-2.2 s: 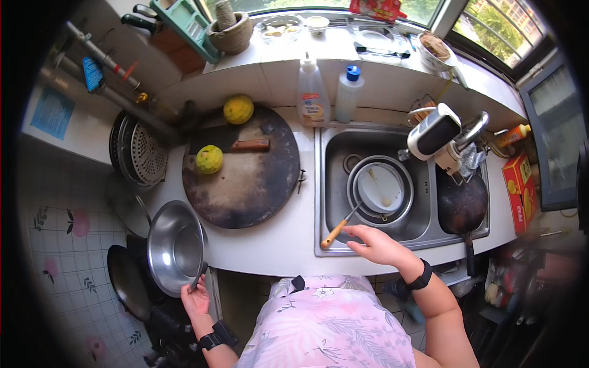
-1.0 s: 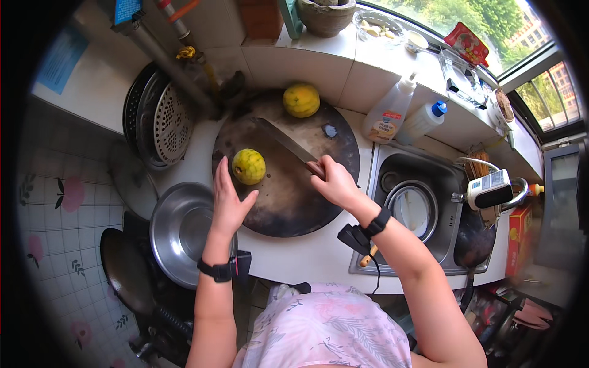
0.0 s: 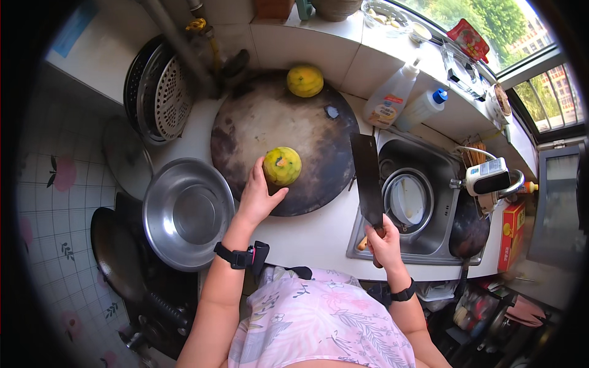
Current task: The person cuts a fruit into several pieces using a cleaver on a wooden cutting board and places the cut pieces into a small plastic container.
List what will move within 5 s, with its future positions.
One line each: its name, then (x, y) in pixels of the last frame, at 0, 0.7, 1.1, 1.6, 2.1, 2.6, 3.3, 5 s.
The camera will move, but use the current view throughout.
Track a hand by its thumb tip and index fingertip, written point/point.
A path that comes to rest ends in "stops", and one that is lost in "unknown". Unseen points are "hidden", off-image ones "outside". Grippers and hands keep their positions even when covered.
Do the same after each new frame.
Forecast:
cleaver with wooden handle: (368, 186) (321, 187) (300, 183) (296, 170) (301, 167) (305, 162) (310, 150) (305, 164)
small yellow-green pumpkin: (282, 166) (293, 170) stops
left hand: (283, 189)/(260, 156) (292, 190)/(277, 163) (283, 189)/(276, 169) (278, 184)/(276, 166) (295, 138)/(298, 136) (297, 136)/(300, 137) (293, 135)/(294, 140) (294, 162)/(299, 154)
right hand: (366, 226)/(367, 219) (359, 222)/(352, 226) (343, 220)/(340, 223) (335, 213)/(333, 215) (315, 213)/(321, 215) (310, 215)/(319, 216) (301, 217)/(314, 216) (288, 195)/(304, 202)

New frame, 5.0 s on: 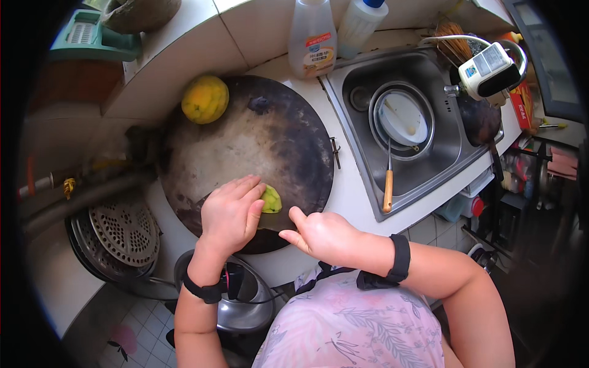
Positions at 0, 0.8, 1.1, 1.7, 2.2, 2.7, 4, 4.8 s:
cleaver with wooden handle: (271, 221) (250, 195) (254, 188) (290, 198) (335, 193) (350, 185) (295, 225) (297, 234)
small yellow-green pumpkin: (267, 201) (267, 201) (267, 201) (281, 227) (280, 225) (280, 225) (273, 220) (275, 222)
left hand: (262, 200)/(261, 184) (232, 228)/(222, 203) (291, 259)/(256, 230) (295, 242)/(258, 223) (287, 267)/(261, 257) (295, 242)/(255, 234) (287, 233)/(255, 229) (285, 234)/(254, 231)
right hand: (282, 234)/(303, 222) (281, 208)/(299, 201) (283, 189)/(297, 195) (336, 213)/(339, 204) (376, 221)/(376, 204) (384, 218)/(384, 203) (346, 246)/(335, 233) (337, 250)/(334, 241)

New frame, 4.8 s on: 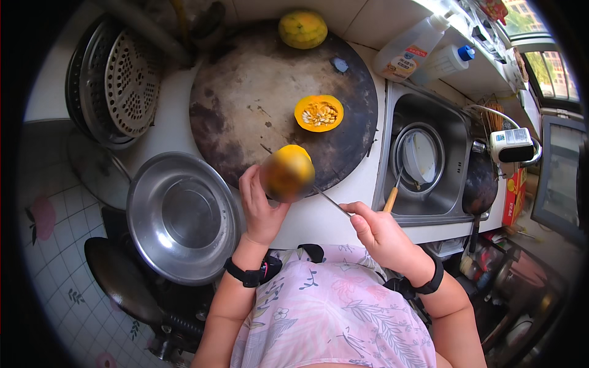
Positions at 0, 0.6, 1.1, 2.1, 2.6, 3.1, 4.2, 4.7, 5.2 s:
cleaver with wooden handle: (315, 188) (298, 182) (291, 179) (272, 154) (330, 172) (284, 95) (268, 76) stops
small yellow-green pumpkin: (289, 171) (285, 171) (282, 172) (272, 181) (276, 180) (281, 182) (343, 201) (415, 217) (451, 245)
left hand: (287, 191)/(265, 167) (283, 192)/(263, 168) (280, 194)/(261, 168) (279, 202)/(251, 171) (282, 200)/(258, 171) (295, 195)/(269, 161) (356, 220)/(356, 187) (423, 235)/(420, 216) (458, 243)/(451, 237)
right hand: (351, 219)/(345, 213) (330, 217)/(332, 210) (319, 215)/(326, 205) (309, 179)/(312, 183) (372, 218)/(365, 201) (328, 123)/(323, 98) (343, 217)/(351, 196) (400, 232)/(410, 223) (451, 247)/(454, 244)

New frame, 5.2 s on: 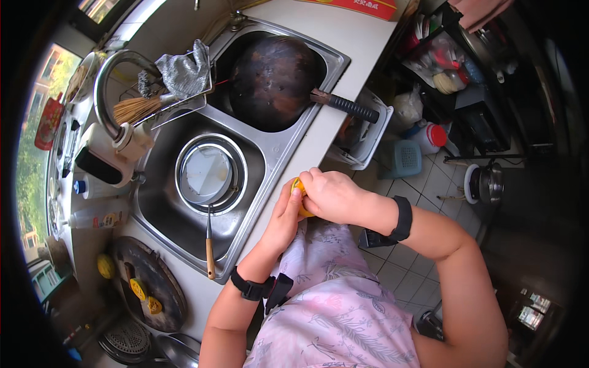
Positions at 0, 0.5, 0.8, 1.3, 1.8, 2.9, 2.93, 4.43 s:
small yellow-green pumpkin: (300, 195) (352, 167) (352, 158) (356, 149) (351, 149) (350, 151) (351, 150) (357, 135)
left hand: (295, 190)/(302, 177) (350, 158)/(354, 158) (349, 150)/(351, 153) (349, 140)/(346, 138) (351, 142)/(343, 141) (332, 138)/(342, 140) (333, 137)/(342, 139) (360, 139)/(353, 141)
right hand: (304, 197)/(309, 184) (353, 166)/(355, 159) (355, 159)/(354, 152) (350, 143)/(347, 139) (350, 150)/(350, 148) (357, 154)/(350, 145) (356, 153)/(351, 145) (350, 122)/(352, 127)

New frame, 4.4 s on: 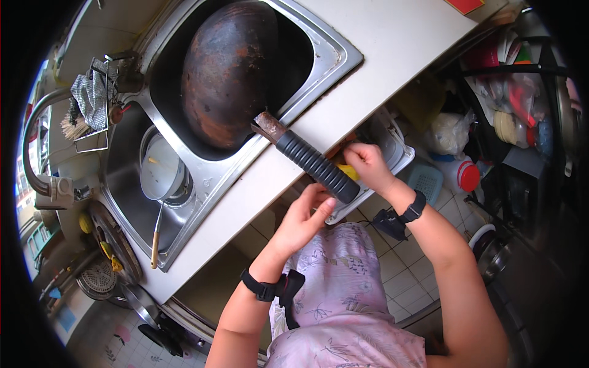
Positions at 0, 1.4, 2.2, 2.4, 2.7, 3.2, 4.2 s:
small yellow-green pumpkin: (346, 173) (325, 189) (324, 197) (327, 199) (325, 195) (166, 284) (117, 277)
left hand: (333, 197)/(332, 184) (318, 174)/(332, 179) (321, 197)/(315, 175) (325, 203)/(320, 176) (322, 203)/(314, 176) (165, 280)/(163, 264) (123, 262)/(115, 275)
right hand: (343, 152)/(345, 158) (320, 162)/(317, 168) (336, 183)/(335, 172) (330, 193)/(332, 184) (338, 176)/(336, 173) (373, 148)/(376, 145) (405, 143)/(407, 134)

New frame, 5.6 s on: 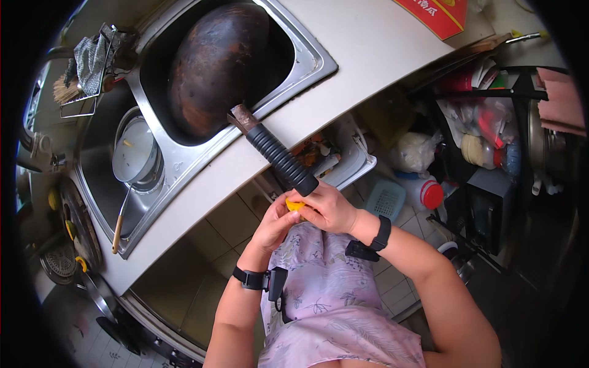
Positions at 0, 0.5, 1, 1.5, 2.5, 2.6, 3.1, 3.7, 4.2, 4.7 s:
pumpkin half with seeds: (71, 230) (71, 230) (71, 230) (71, 230) (71, 230) (71, 230) (71, 230) (71, 230) (75, 235) (88, 257)
orange pumpkin wedge: (294, 204) (289, 201) (284, 197) (279, 193) (133, 288) (105, 274) (88, 250) (80, 255) stops
left hand: (297, 215)/(301, 193) (288, 187)/(303, 180) (287, 177)/(295, 171) (269, 180)/(280, 173) (139, 285)/(142, 257) (107, 271)/(105, 259) (91, 246)/(89, 249) (91, 240)/(77, 243) (88, 234)/(76, 226) (104, 257)/(92, 247)
right hand: (300, 208)/(293, 195) (288, 205)/(296, 187) (284, 188)/(293, 185) (282, 171)/(282, 175) (332, 162)/(331, 160) (341, 159)/(341, 156) (379, 155)/(379, 144) (375, 174)/(383, 159) (77, 238)/(77, 236) (81, 212)/(78, 209)

